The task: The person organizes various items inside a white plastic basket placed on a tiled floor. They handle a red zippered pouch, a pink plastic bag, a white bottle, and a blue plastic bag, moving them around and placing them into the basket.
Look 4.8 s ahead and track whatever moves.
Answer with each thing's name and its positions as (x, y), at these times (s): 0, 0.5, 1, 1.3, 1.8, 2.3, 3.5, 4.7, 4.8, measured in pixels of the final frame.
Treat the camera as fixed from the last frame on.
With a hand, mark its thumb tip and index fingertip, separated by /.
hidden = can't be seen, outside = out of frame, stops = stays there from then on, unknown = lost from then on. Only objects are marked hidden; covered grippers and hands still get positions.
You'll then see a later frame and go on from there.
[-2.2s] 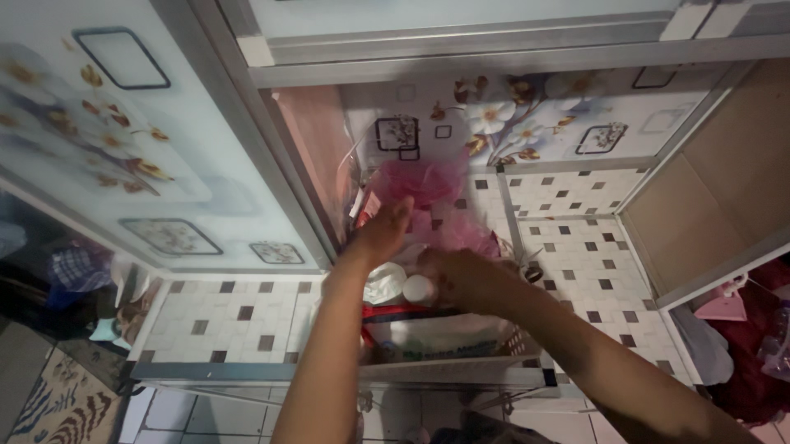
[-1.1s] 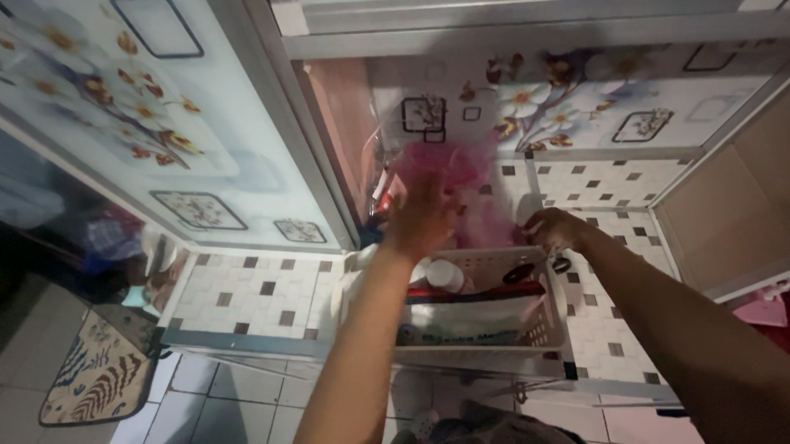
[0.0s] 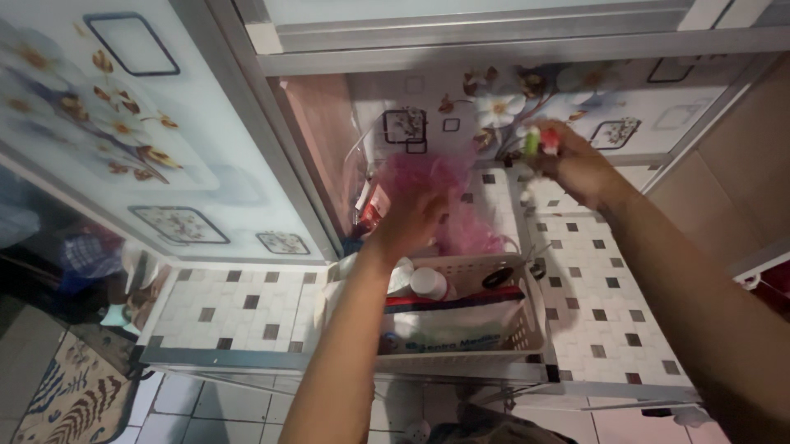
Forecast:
small clear packet with green and red contents: (538, 146) (453, 210) (455, 259) (453, 253) (469, 232) (458, 269) hidden hidden hidden
left hand: (444, 212)/(452, 195) (448, 231)/(452, 228) (440, 266)/(443, 256) (438, 242)/(441, 237) (445, 245)/(450, 231) (446, 261)/(446, 246) (437, 225)/(443, 224) (392, 208)/(396, 215) (387, 205)/(394, 214)
right hand: (528, 158)/(524, 128) (452, 218)/(434, 185) (457, 267)/(445, 255) (463, 260)/(450, 253) (483, 225)/(476, 225) (474, 274)/(471, 267) (461, 249)/(466, 233) (352, 320)/(348, 316) (350, 319)/(350, 312)

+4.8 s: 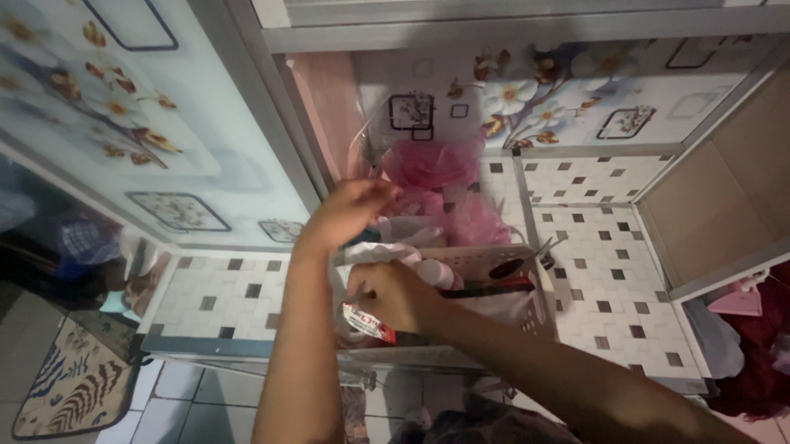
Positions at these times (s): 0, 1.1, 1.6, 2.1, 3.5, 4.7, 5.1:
small white and red tube: (368, 324) (351, 312) (348, 311) hidden hidden hidden hidden
clear zip bag of red pill strips: hidden hidden hidden (385, 178) (449, 187) (441, 197) (425, 187)
left hand: (393, 189)/(399, 199) (383, 181)/(391, 194) (380, 184)/(389, 193) (390, 173)/(382, 151) (425, 208)/(425, 204) (420, 193)/(420, 184) (416, 204)/(425, 193)
right hand: (354, 306)/(353, 299) (361, 307)/(340, 288) (355, 322)/(338, 297) (419, 223)/(420, 220) (466, 201)/(457, 205) (457, 197)/(465, 195) (454, 209)/(451, 199)

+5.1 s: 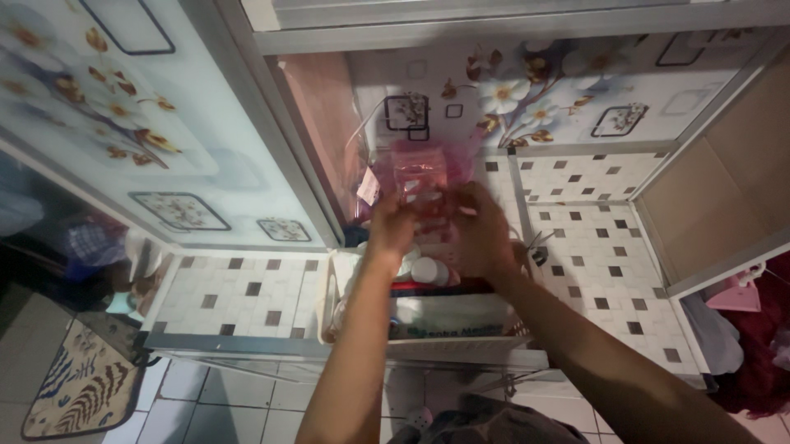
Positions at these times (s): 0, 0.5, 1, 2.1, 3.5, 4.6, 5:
clear zip bag of red pill strips: (422, 187) (444, 196) (479, 235) (495, 250) (483, 254) stops
black-handled scissors: (536, 250) (536, 250) hidden (555, 255) (510, 193) (534, 216) (524, 255)
left hand: (414, 204)/(422, 194) (421, 217)/(426, 198) (452, 239)/(455, 238) (473, 231)/(476, 222) (487, 198)/(486, 193) (474, 250)/(476, 240) (478, 246)/(475, 239)
right hand: (450, 209)/(448, 199) (455, 211)/(459, 207) (485, 229)/(490, 191) (540, 254)/(528, 246) (525, 189)/(517, 178) (531, 224)/(525, 207) (521, 244)/(519, 255)

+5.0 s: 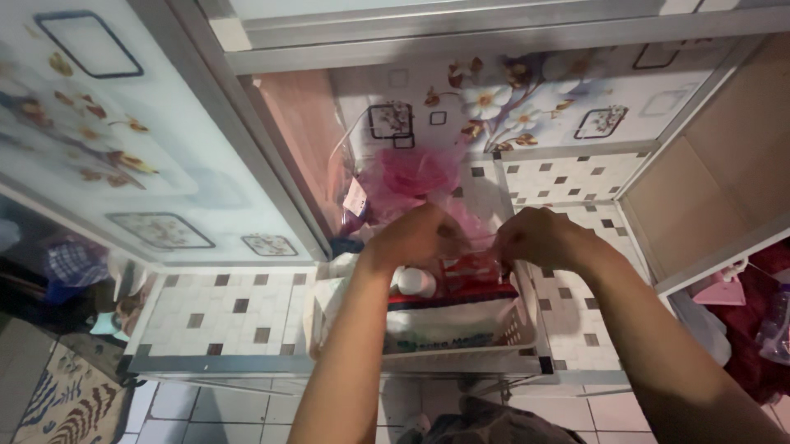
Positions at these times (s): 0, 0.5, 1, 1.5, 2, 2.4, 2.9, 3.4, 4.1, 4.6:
black-handled scissors: (505, 263) (496, 262) (487, 262) (487, 262) (487, 262) (487, 262) (487, 262) hidden hidden hidden
clear zip bag with white label and blue pills: (354, 197) (354, 197) (351, 194) (348, 191) (383, 178) (422, 184) (463, 233) (469, 257) (481, 271) (470, 267)
left hand: (463, 253)/(460, 246) (487, 248)/(483, 242) (379, 181)/(363, 176) (372, 193)/(365, 198) (377, 180)/(369, 175) (410, 175)/(415, 172) (447, 218)/(451, 210) (452, 246)/(462, 220) (466, 272)/(471, 263) (450, 242)/(455, 234)
right hand: (505, 250)/(504, 261) (494, 236)/(497, 235) (477, 208)/(477, 194) (453, 230)/(456, 237) (454, 219)/(457, 211) (423, 206)/(431, 181) (470, 224)/(483, 218) (496, 266)/(501, 265) (498, 249)/(496, 254) (487, 252)/(492, 250)

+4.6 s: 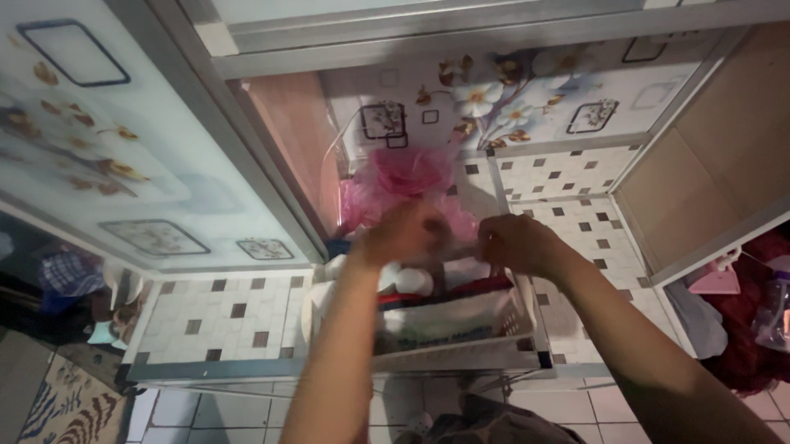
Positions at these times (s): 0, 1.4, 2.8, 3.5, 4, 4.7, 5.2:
blue plastic bag: (339, 247) (388, 241) (387, 232) (419, 214) (437, 208) (446, 223) (419, 213)
left hand: (444, 242)/(449, 233) (364, 219)/(363, 217) (380, 190)/(376, 190) (425, 144)/(429, 145) (423, 219)/(419, 198) (429, 220)/(417, 158) (407, 191)/(398, 174)
right hand: (481, 251)/(486, 248) (465, 233)/(475, 245) (467, 233)/(476, 243) (423, 207)/(431, 189) (445, 158)/(459, 139) (441, 171)/(434, 191) (423, 238)/(420, 175)

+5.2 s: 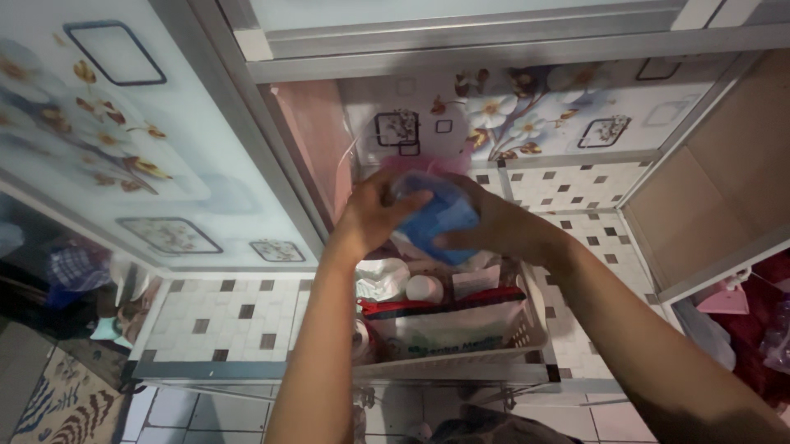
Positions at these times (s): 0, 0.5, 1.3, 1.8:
blue plastic bag: (437, 220) (445, 243) (474, 301) (474, 314)
left hand: (424, 198)/(416, 180) (438, 270)/(422, 229) (449, 271)/(443, 267) (459, 284)/(444, 286)
right hand: (439, 245)/(438, 182) (459, 281)/(433, 221) (506, 329)/(461, 276) (504, 347)/(457, 277)

